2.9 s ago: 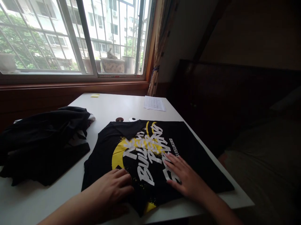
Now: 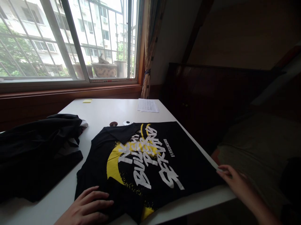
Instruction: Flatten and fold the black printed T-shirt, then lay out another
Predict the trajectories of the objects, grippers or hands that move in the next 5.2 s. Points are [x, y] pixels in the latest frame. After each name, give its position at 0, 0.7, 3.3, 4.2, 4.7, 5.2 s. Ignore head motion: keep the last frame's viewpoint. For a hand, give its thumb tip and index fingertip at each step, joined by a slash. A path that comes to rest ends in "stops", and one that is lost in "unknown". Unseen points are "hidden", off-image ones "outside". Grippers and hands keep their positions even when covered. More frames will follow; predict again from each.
black T-shirt with yellow and white print: [142, 162] [144, 163] hidden hidden [139, 152] [137, 151]
left hand: outside/[112, 218] [122, 190]/[125, 169] unknown
right hand: [220, 171]/[220, 170] [156, 174]/[152, 158] unknown

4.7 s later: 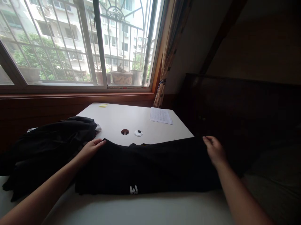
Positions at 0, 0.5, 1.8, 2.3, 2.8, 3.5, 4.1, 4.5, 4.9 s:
black T-shirt with yellow and white print: [150, 169] [147, 167] [145, 167] [144, 167] [144, 169] [146, 167] [146, 166] [148, 167] [149, 167]
left hand: [108, 142]/[107, 145] [110, 141]/[109, 138] [104, 150]/[106, 138] [98, 157]/[101, 156] [94, 173]/[96, 167] [109, 143]/[108, 141] [120, 151]/[124, 146] stops
right hand: [206, 139]/[204, 138] [183, 140]/[184, 138] [137, 149]/[135, 144] [144, 156]/[140, 151] [145, 170]/[139, 168] [135, 148]/[135, 146] [153, 156]/[154, 152] [190, 154]/[186, 154] [199, 147]/[201, 147]

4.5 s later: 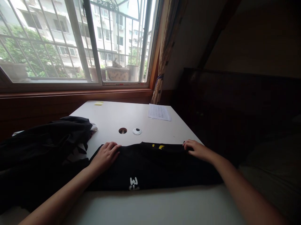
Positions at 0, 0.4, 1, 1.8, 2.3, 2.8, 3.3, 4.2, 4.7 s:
left hand: [118, 152]/[122, 146] [118, 152]/[122, 146] [121, 149]/[125, 143] [147, 142]/[147, 141] [148, 145]/[149, 138] [147, 145]/[150, 140] [147, 145]/[150, 141] [148, 145]/[149, 142] [150, 145]/[150, 141]
right hand: [189, 152]/[185, 151] [199, 144]/[201, 143] [197, 151]/[197, 144] [206, 150]/[204, 144] [208, 160]/[213, 151] [223, 171]/[220, 160] [230, 168]/[229, 162] [232, 186]/[234, 192] [221, 179]/[221, 167]

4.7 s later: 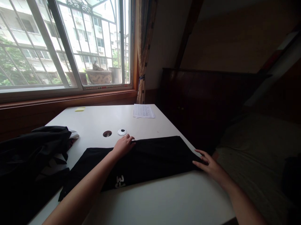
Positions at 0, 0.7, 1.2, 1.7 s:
black T-shirt with yellow and white print: [135, 162] [136, 163] [131, 175] [127, 190]
left hand: [135, 143]/[135, 139] [115, 151]/[116, 142] unknown
right hand: [195, 161]/[195, 151] [198, 154]/[197, 152] [174, 147]/[174, 140] [173, 150]/[174, 149]

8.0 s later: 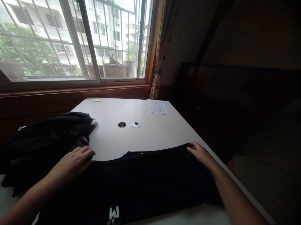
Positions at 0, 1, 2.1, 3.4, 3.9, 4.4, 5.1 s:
left hand: [94, 160]/[95, 158] [130, 154]/[128, 156] [130, 154]/[126, 157] unknown
right hand: [187, 147]/[187, 145] [195, 147]/[196, 147] [194, 160]/[197, 159] unknown

